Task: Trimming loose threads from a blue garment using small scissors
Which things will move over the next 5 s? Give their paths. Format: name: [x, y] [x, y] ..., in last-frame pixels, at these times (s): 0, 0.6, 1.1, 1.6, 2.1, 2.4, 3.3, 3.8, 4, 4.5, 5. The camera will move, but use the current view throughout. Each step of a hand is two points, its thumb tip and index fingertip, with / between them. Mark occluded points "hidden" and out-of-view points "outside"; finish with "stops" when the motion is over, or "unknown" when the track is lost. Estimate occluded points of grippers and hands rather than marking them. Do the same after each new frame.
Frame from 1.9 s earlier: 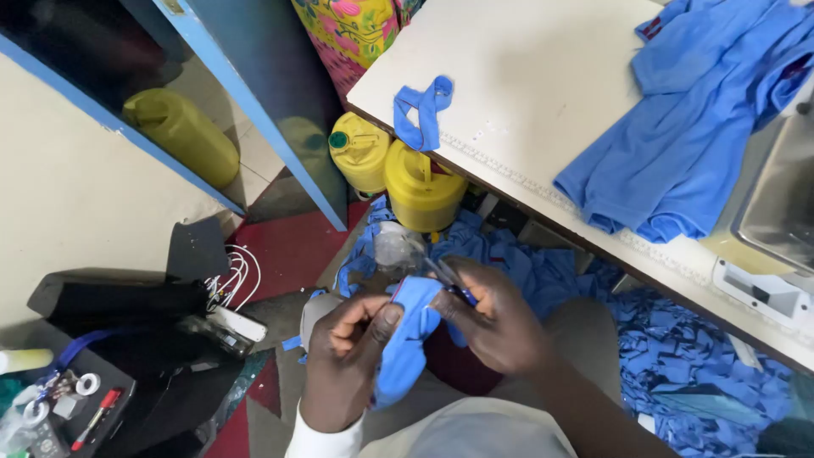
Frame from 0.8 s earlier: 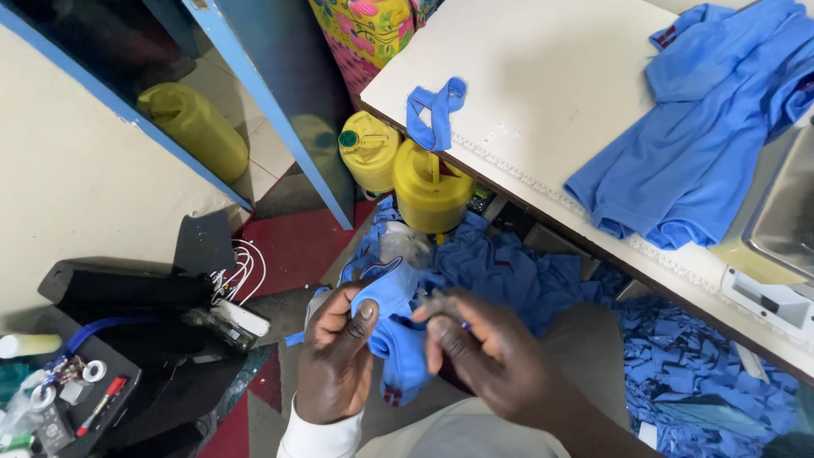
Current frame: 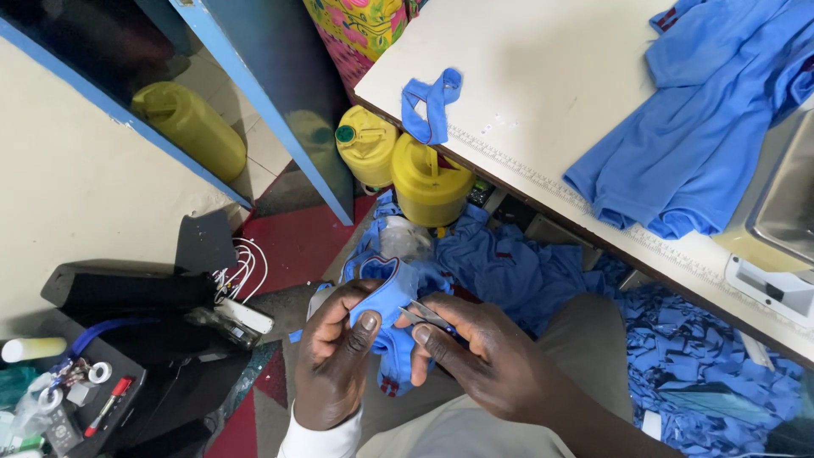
small blue garment piece with red trim: [394, 318] [396, 318] [402, 317] [409, 322] [402, 315] [405, 312] [405, 310] [427, 316] [416, 314] [437, 309] [402, 297]
small scissors with blue handle: [429, 316] [430, 315] [440, 304] [463, 273] [440, 318] [442, 315] [441, 318] [488, 284] [509, 270] [479, 257] [473, 268]
left hand: [372, 314]/[387, 314] [374, 312]/[391, 307] [385, 315]/[396, 313] [382, 313]/[401, 297] [389, 307]/[405, 302] [396, 310]/[411, 306] [398, 309]/[406, 307] [396, 298]/[406, 303] [392, 301]/[406, 297] [404, 313]/[407, 330] [382, 309]/[384, 295]
right hand: [416, 330]/[398, 340] [421, 329]/[396, 329] [431, 315]/[413, 327] [464, 293]/[440, 308] [432, 328]/[416, 341] [433, 325]/[424, 348] [428, 328]/[435, 357] [578, 245]/[560, 272] [467, 273]/[460, 260] [452, 273]/[453, 274] [470, 283]/[446, 285]

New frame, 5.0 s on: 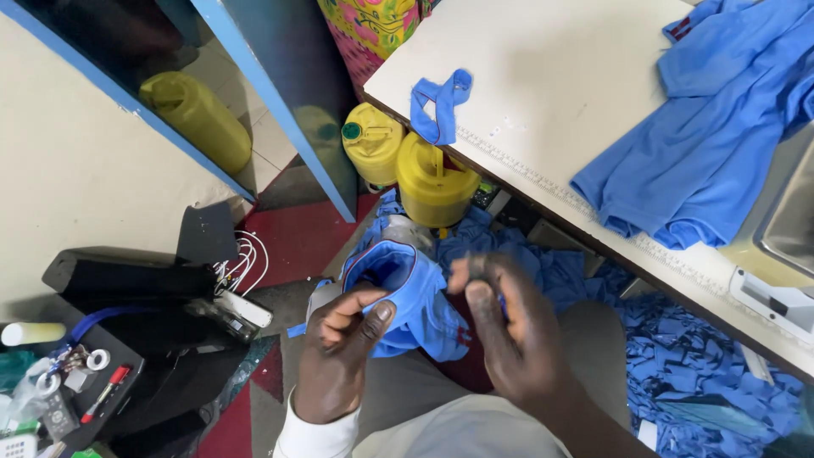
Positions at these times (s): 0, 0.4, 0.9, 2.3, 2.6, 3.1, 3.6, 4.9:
small blue garment piece with red trim: [407, 299] [399, 292] [401, 294] [413, 299] [413, 297] [414, 296] [424, 317] [397, 297]
small scissors with blue handle: [483, 274] [439, 322] [441, 322] [453, 319] [455, 319] [458, 317] [538, 257] [435, 326]
left hand: [387, 309]/[389, 296] [385, 307]/[395, 300] [387, 308]/[397, 306] [411, 303]/[415, 309] [410, 307]/[413, 303] [413, 313]/[413, 302] [407, 310]/[406, 303] [379, 303]/[389, 299]
right hand: [480, 289]/[455, 289] [436, 335]/[414, 344] [430, 328]/[430, 371] [441, 328]/[440, 351] [442, 327]/[428, 342] [445, 322]/[449, 357] [515, 264]/[509, 283] [422, 337]/[404, 331]

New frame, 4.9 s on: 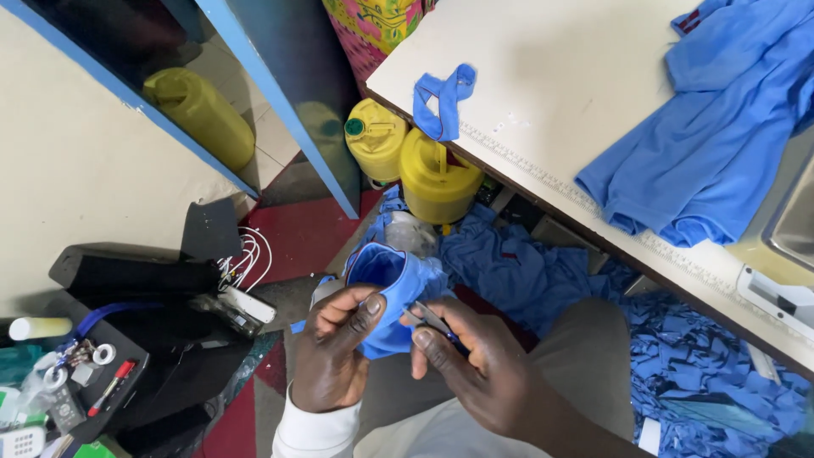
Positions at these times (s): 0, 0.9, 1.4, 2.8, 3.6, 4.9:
small blue garment piece with red trim: [397, 295] [406, 294] [398, 290] [401, 294] [391, 290] [420, 288]
small scissors with blue handle: [435, 324] [444, 308] [450, 308] [453, 289] [460, 282] hidden
left hand: [379, 301]/[389, 297] [398, 298]/[402, 306] [374, 283]/[387, 297] [417, 304]/[424, 299] [390, 298]/[393, 319] [407, 289]/[416, 295]
right hand: [421, 336]/[403, 330] [435, 316]/[420, 328] [444, 317]/[421, 330] [425, 301]/[404, 282] [460, 297]/[437, 292] [565, 276]/[551, 317]

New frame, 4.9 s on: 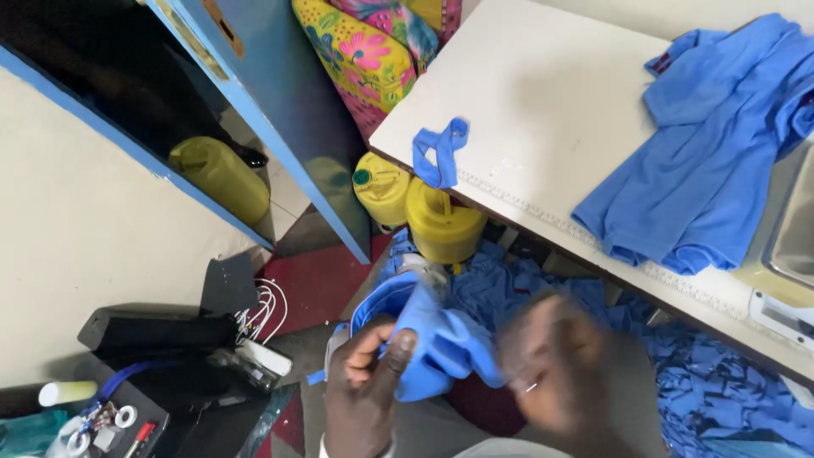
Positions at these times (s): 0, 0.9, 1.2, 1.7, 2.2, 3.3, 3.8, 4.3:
small blue garment piece with red trim: [422, 333] [432, 337] [438, 323] [429, 326] [431, 328] [434, 338] [424, 337] [427, 344]
small scissors with blue handle: hidden [495, 312] [499, 298] [475, 355] [473, 354] [483, 309] [469, 364] [467, 375]
left hand: [410, 335]/[419, 340] [462, 360]/[460, 362] [450, 351]/[454, 342] [425, 336]/[434, 345] [432, 338]/[438, 356] [440, 355]/[440, 341] [410, 361]/[415, 341] [411, 372]/[413, 352]
right hand: [554, 315]/[548, 354] [472, 322]/[469, 323] [473, 305]/[479, 316] [470, 367]/[456, 379] [465, 362]/[478, 395] [457, 321]/[461, 319] [461, 372]/[465, 409] [462, 390]/[449, 406]

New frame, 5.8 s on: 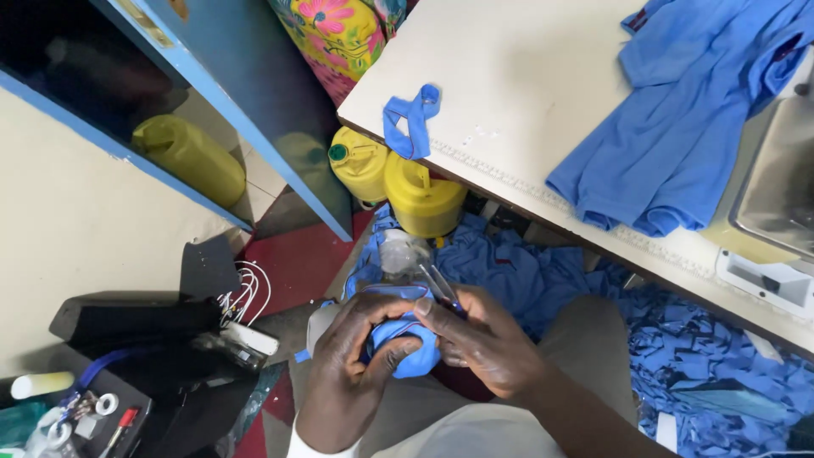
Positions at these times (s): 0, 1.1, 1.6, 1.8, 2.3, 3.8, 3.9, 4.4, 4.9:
small blue garment piece with red trim: [407, 333] [391, 253] [386, 281] [364, 275] [349, 270] [385, 270] [390, 271] [377, 278] [403, 300]
small scissors with blue handle: [443, 290] [446, 279] [426, 281] [407, 317] [393, 320] [442, 339] [448, 345] [422, 296] [428, 291]
left hand: [418, 336]/[416, 307] [370, 302]/[390, 317] [358, 275]/[371, 310] [353, 283]/[364, 319] [350, 288]/[358, 322] [394, 294]/[401, 332] [402, 293]/[403, 326] [381, 298]/[384, 316] [381, 288]/[398, 302]
right hand: [418, 305]/[399, 315] [416, 272]/[427, 293] [441, 283]/[403, 299] [426, 318]/[382, 338] [402, 314]/[401, 362] [421, 304]/[436, 356] [426, 307]/[446, 356] [397, 308]/[411, 310] [401, 306]/[404, 306]

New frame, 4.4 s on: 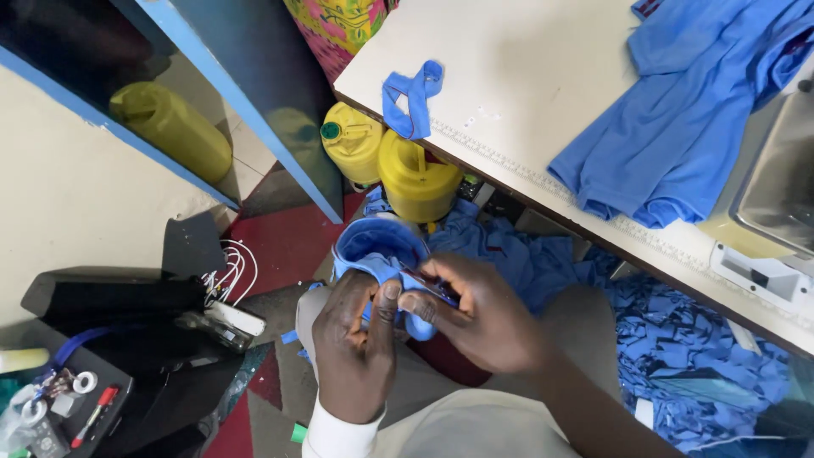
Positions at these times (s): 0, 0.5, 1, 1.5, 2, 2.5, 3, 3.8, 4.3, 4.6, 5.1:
small blue garment piece with red trim: [384, 265] [409, 289] [403, 294] [389, 261] [374, 262] [391, 260] [385, 264] [387, 264] [371, 259] [386, 266] [433, 273]
small scissors with blue handle: [430, 285] [435, 280] [459, 268] [409, 310] [406, 311] [413, 304] [412, 309] [414, 305] hidden hidden hidden
left hand: [389, 286]/[391, 305] [388, 276]/[403, 290] [367, 271]/[390, 301] [364, 275]/[375, 300] [371, 279]/[387, 299] [378, 278]/[385, 316] [374, 279]/[384, 309] [381, 274]/[387, 309] [366, 295]/[375, 316] [385, 289]/[394, 315] [405, 296]/[403, 323]
right hand: [404, 297]/[418, 299] [407, 295]/[410, 294] [428, 272]/[417, 261] [411, 328]/[394, 298] [406, 323]/[386, 300] [411, 312]/[398, 322] [409, 319]/[391, 314] [410, 313]/[390, 316] [397, 316]/[420, 345] [417, 300]/[441, 339] [467, 382]/[441, 390]

